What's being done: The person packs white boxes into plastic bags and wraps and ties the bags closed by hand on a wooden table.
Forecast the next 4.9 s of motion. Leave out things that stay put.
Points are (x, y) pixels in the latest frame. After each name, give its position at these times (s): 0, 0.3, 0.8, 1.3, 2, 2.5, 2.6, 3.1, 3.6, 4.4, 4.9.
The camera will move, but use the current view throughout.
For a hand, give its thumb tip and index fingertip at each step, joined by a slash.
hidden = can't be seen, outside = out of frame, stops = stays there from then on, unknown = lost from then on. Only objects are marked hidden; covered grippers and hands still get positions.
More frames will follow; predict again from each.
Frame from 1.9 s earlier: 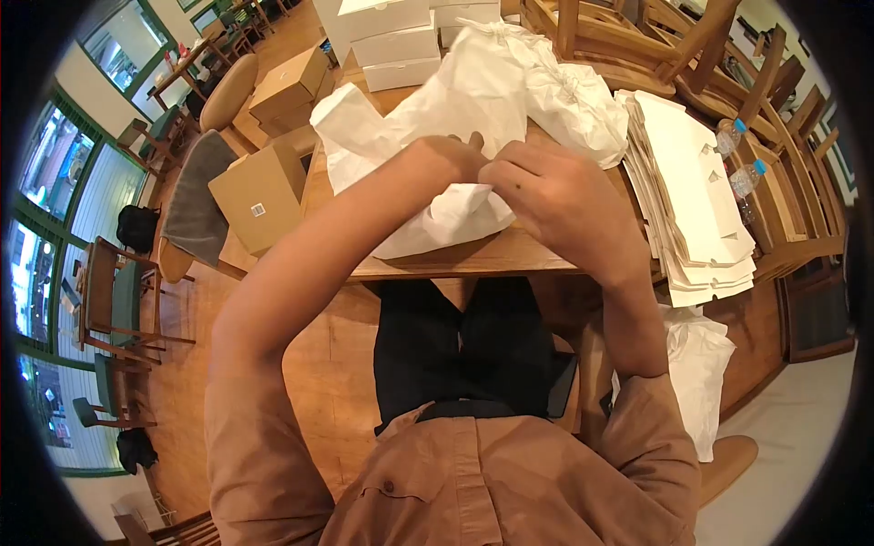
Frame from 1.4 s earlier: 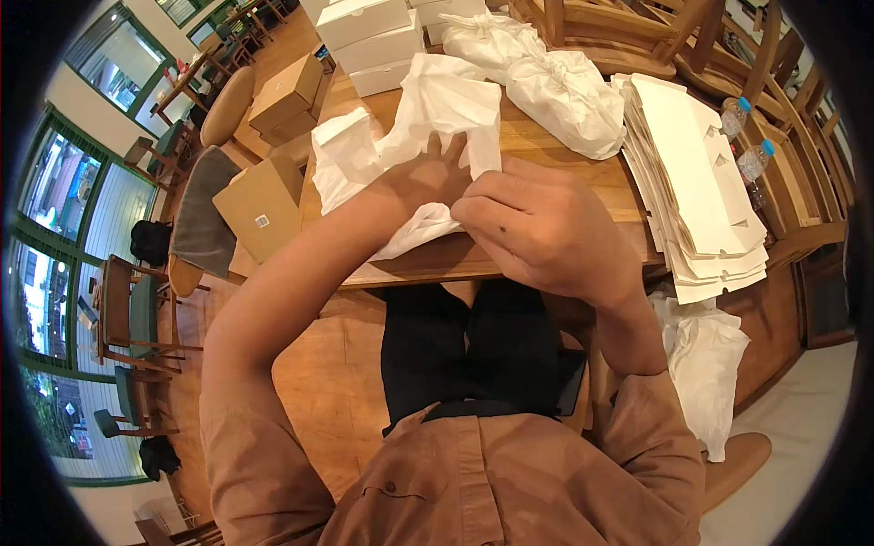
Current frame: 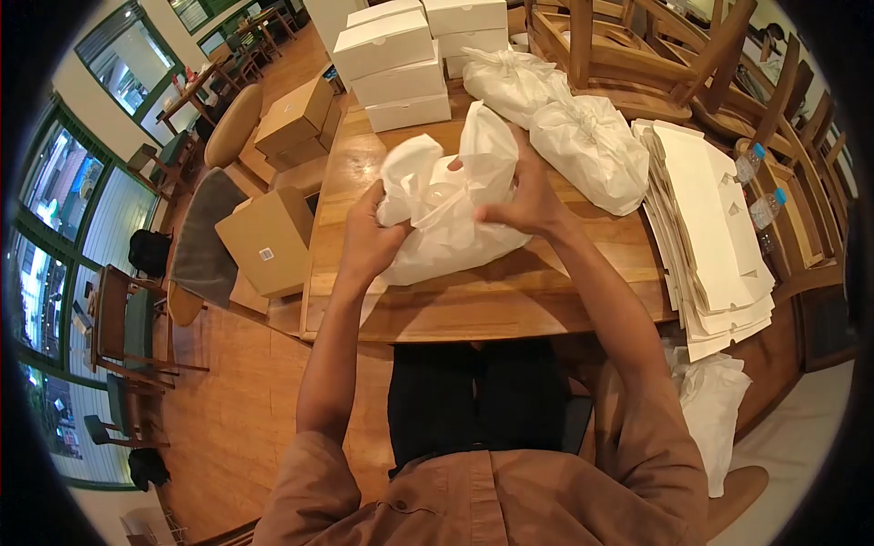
white plastic bag with box inside: (448, 218) (456, 213) (463, 209) (459, 217) (451, 220) (454, 222) (453, 223) (453, 223) (464, 220) (480, 217) (482, 203)
left hand: (418, 217)/(409, 178) (437, 189)/(423, 135) (434, 141)/(438, 137) (463, 166)/(455, 155) (452, 153)/(465, 173) (442, 142)/(463, 171) (439, 138)/(459, 167) (470, 186)/(460, 185) (461, 219)/(463, 196) (471, 208)/(473, 200) (492, 218)/(472, 210)
right hand: (464, 195)/(473, 130) (472, 199)/(476, 149) (497, 156)/(486, 169) (477, 209)/(476, 173) (467, 198)/(461, 174) (484, 189)/(481, 179) (478, 198)/(473, 191) (464, 216)/(471, 176) (469, 209)/(476, 147) (481, 183)/(472, 186) (497, 161)/(498, 165)

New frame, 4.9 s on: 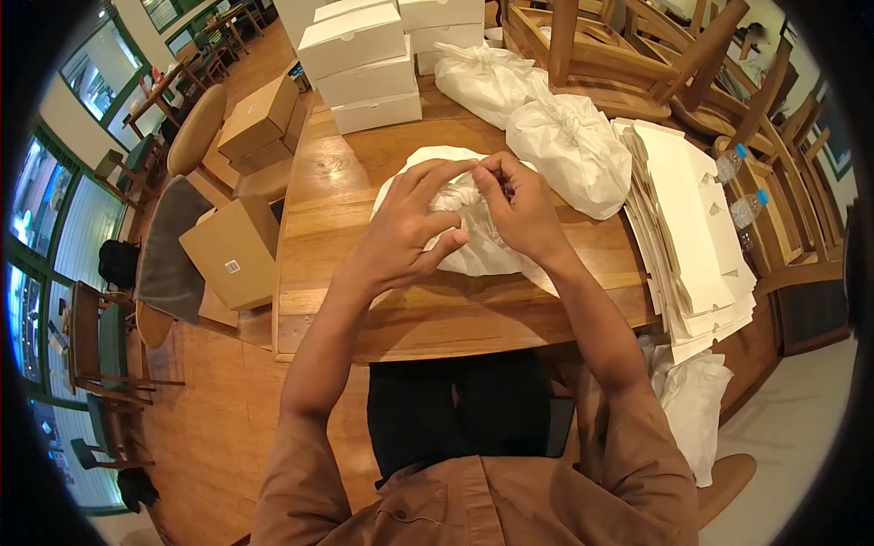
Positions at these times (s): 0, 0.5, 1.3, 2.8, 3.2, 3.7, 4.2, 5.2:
white plastic bag with box inside: (462, 216) (461, 200) (470, 217) (459, 231) (465, 218) (467, 214) (454, 194) (440, 149)
left hand: (474, 235)/(450, 224) (484, 250)/(485, 242) (478, 233)/(450, 161) (477, 241)/(445, 174) (476, 233)/(480, 200) (477, 236)/(467, 224) (465, 214)/(439, 212) (434, 181)/(355, 144)
right hand: (477, 169)/(477, 172) (511, 142)/(513, 148) (477, 170)/(489, 154) (467, 184)/(470, 172) (483, 160)/(486, 160) (493, 149)/(500, 159) (507, 134)/(515, 133) (488, 146)/(513, 138)

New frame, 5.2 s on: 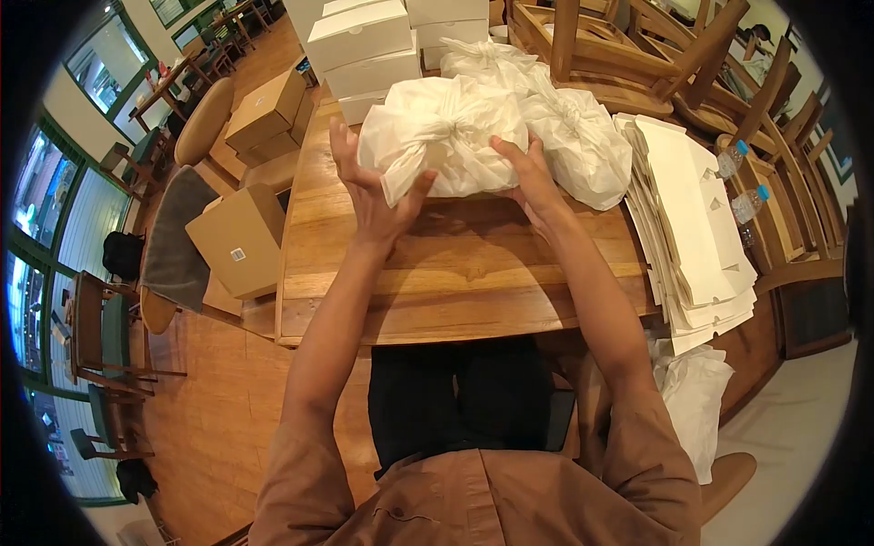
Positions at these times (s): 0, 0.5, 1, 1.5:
white plastic bag with box inside: (444, 136) (513, 27) (501, 32) (496, 26)
left hand: (437, 167)/(362, 129) (449, 173)/(393, 123) (450, 180)/(402, 125) (452, 184)/(413, 130)
right hand: (490, 134)/(515, 129) (562, 33)/(593, 55) (528, 26)/(570, 49) (520, 21)/(543, 55)

